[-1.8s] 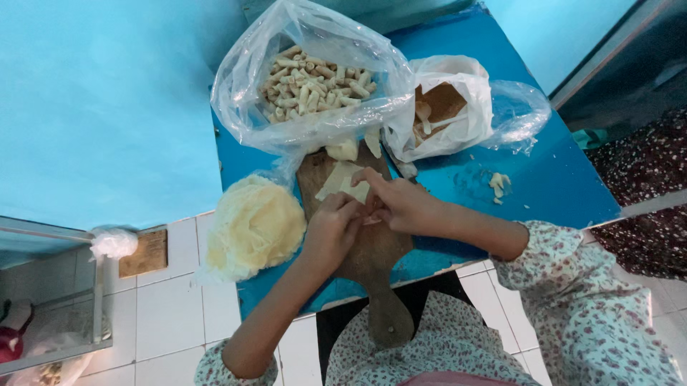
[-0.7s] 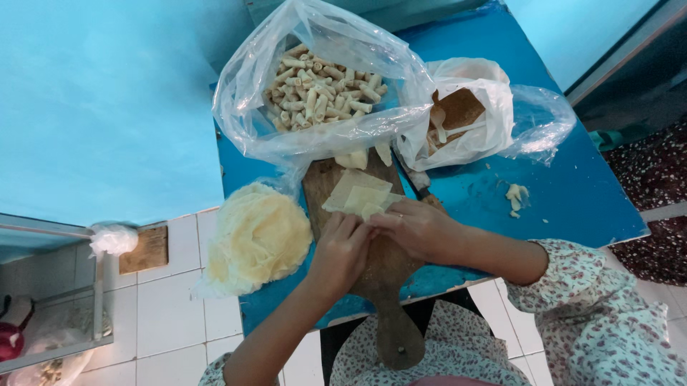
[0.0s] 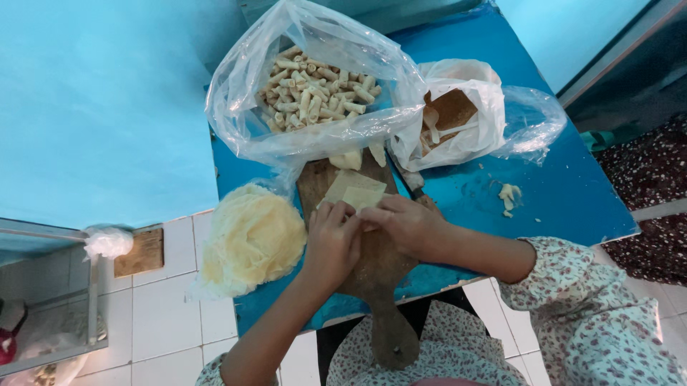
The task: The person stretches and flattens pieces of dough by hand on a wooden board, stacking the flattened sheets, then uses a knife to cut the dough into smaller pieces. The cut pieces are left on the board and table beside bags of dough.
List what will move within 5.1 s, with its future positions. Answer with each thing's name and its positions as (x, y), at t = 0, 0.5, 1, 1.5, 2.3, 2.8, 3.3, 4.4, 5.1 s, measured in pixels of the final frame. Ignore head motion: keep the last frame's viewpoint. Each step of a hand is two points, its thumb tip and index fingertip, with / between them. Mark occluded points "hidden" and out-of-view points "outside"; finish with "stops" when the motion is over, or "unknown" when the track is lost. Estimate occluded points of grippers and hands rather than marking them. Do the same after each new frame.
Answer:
thin dough wrapper, rolled up: (364, 217) (366, 212) (356, 215) (371, 228) (318, 96) hidden hidden hidden hidden
small white plastic spoon: (432, 121) (432, 121) (432, 121) (432, 121) (432, 121) (436, 115) (442, 108) (397, 181) (374, 204)
left hand: (356, 232)/(360, 222) (362, 229)/(365, 224) (347, 223)/(346, 209) (360, 235)/(365, 211) (292, 121)/(296, 89) (358, 221)/(358, 199) (354, 227)/(350, 211) (350, 231)/(336, 222) (347, 218)/(331, 208)
right hand: (383, 230)/(360, 216) (376, 224)/(366, 199) (378, 230)/(349, 205) (381, 217)/(380, 163) (443, 152)/(464, 123) (464, 123)/(467, 95) (457, 122)/(458, 85) (430, 155)/(439, 121) (408, 203)/(407, 197)

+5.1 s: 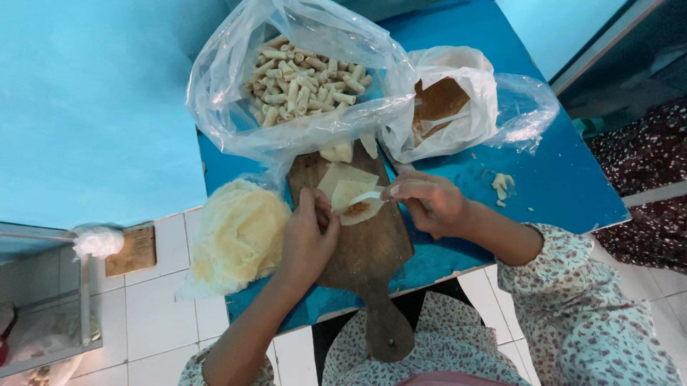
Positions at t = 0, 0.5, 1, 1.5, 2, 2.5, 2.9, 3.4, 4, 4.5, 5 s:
small white plastic spoon: (366, 197) (433, 125) (431, 110) stops
left hand: (338, 212)/(322, 202) (345, 213)/(334, 204) (350, 220)/(349, 205) (352, 225)/(342, 206) (345, 225)/(342, 205) (345, 221)/(344, 214) (347, 231)/(342, 216) (340, 215)/(341, 205) (343, 219)/(346, 209) (343, 212)/(346, 208) (348, 216)/(349, 206)
right hand: (399, 195)/(398, 190) (464, 122)/(478, 115) (382, 198)/(378, 172) (377, 198)/(368, 164) (362, 211)/(358, 179) (372, 222)/(354, 189) (365, 213)/(351, 184) (366, 206)/(347, 174) (361, 212)/(340, 193) (370, 204)/(351, 186) (362, 217)/(352, 203)

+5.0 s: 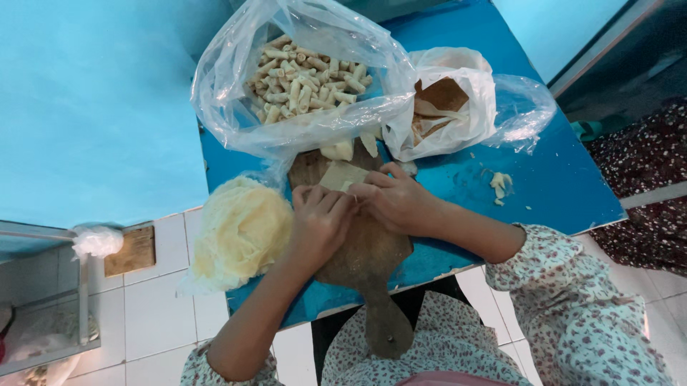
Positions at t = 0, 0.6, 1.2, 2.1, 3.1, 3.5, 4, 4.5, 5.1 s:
thin dough wrapper: (351, 191) (353, 190) (346, 197) (363, 205) hidden hidden hidden hidden hidden
small white plastic spoon: (429, 109) (429, 109) (429, 109) (429, 109) (429, 109) (444, 99) (440, 100) (437, 106) (406, 137)
left hand: (349, 211)/(350, 201) (348, 206)/(349, 197) (335, 203)/(336, 187) (350, 211)/(360, 193) (351, 169)/(346, 145) (344, 203)/(339, 194) (334, 202)/(325, 192) (336, 205)/(316, 199) (322, 202)/(312, 195)
right hand: (362, 212)/(353, 198) (371, 212)/(350, 193) (368, 202)/(339, 176) (371, 200)/(364, 152) (461, 117)/(463, 94) (474, 106)/(477, 79) (457, 108)/(457, 79) (463, 100)/(485, 77) (441, 124)/(459, 97)

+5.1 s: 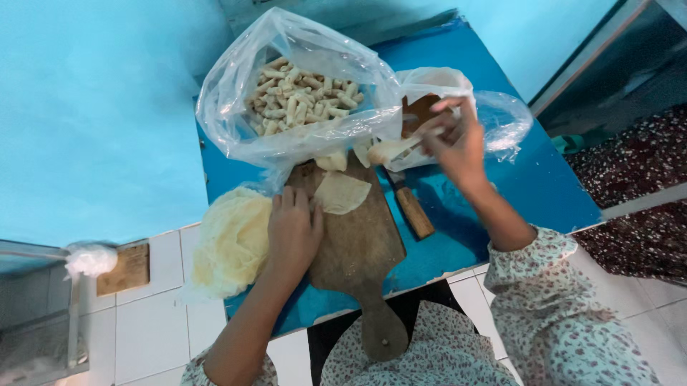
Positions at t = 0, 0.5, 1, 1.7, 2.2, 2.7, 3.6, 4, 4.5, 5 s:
thin dough wrapper: (341, 193) (341, 193) (341, 193) (341, 193) (338, 193) (338, 194) (345, 203) (350, 208) (352, 207) (346, 206)
small white plastic spoon: (395, 148) (348, 188) (357, 175) (412, 120) stops
left hand: (317, 206)/(308, 200) (312, 205)/(305, 197) (316, 206)/(305, 200) (313, 202)/(303, 197) (320, 201)/(307, 190) (316, 200)/(304, 193) (320, 213)/(309, 202) (330, 217)/(320, 204) (340, 213)/(340, 198) (340, 214)/(336, 198)
right hand: (425, 133)/(440, 109) (373, 190)/(371, 182) (389, 179)/(389, 180) (360, 189)/(355, 170) (359, 189)/(356, 158) (361, 186)/(360, 159) (370, 195)/(364, 169) (366, 203)/(362, 170) (365, 204)/(363, 168) (356, 210)/(352, 193)

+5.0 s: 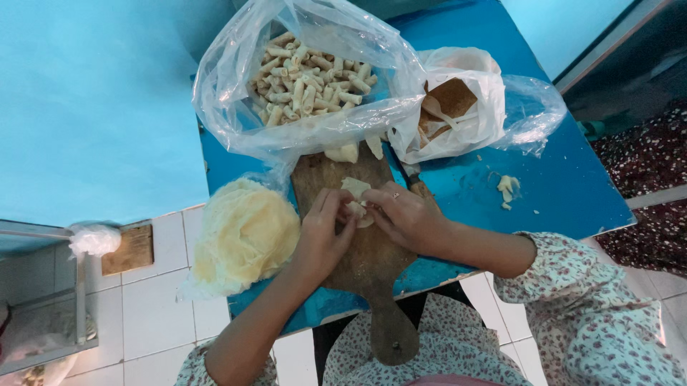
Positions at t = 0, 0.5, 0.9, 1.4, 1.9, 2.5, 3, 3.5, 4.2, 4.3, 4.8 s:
left hand: (354, 217)/(350, 200) (355, 219)/(343, 197) (346, 212)/(337, 193) (352, 218)/(349, 201) (350, 217)/(346, 198) (346, 223)/(343, 212) (348, 222)/(350, 212) (342, 224)/(351, 213) (347, 220)/(352, 209) (347, 219)/(351, 209) (341, 208)/(345, 200)
right hand: (371, 214)/(368, 197) (385, 204)/(384, 164) (367, 217)/(363, 199) (367, 217)/(364, 188) (374, 225)/(361, 195) (375, 224)/(366, 192) (376, 232)/(364, 200) (367, 211)/(355, 184) (368, 212)/(357, 192) (370, 210)/(356, 189) (368, 200)/(363, 194)

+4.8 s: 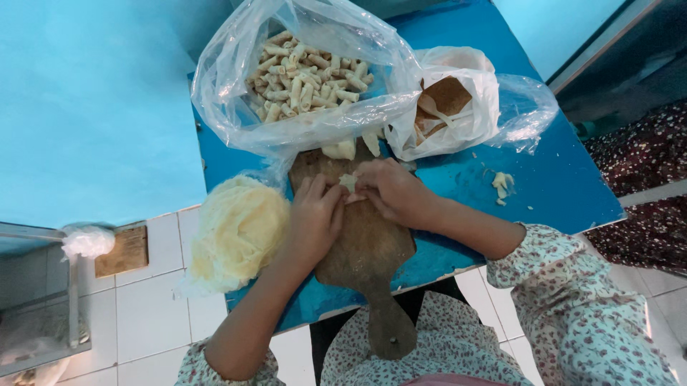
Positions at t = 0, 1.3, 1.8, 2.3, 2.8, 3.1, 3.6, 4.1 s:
thin dough wrapper: (349, 188) (346, 183) (350, 173) (365, 175) (355, 65) hidden hidden hidden
bunch of thin dough sheets: hidden hidden hidden hidden hidden hidden (225, 225) (214, 245)
left hand: (340, 202)/(343, 194) (332, 191)/(336, 173) (344, 194)/(342, 171) (358, 184)/(354, 169) (350, 90)/(326, 47) (256, 227)/(221, 214) (233, 233)/(214, 225) (222, 243)/(217, 234)
right hand: (366, 194)/(361, 188) (365, 210)/(345, 186) (378, 190)/(360, 159) (415, 180)/(414, 167) (451, 157)/(464, 144) (441, 164)/(452, 153) (424, 172)/(426, 160) (409, 189)/(410, 180)

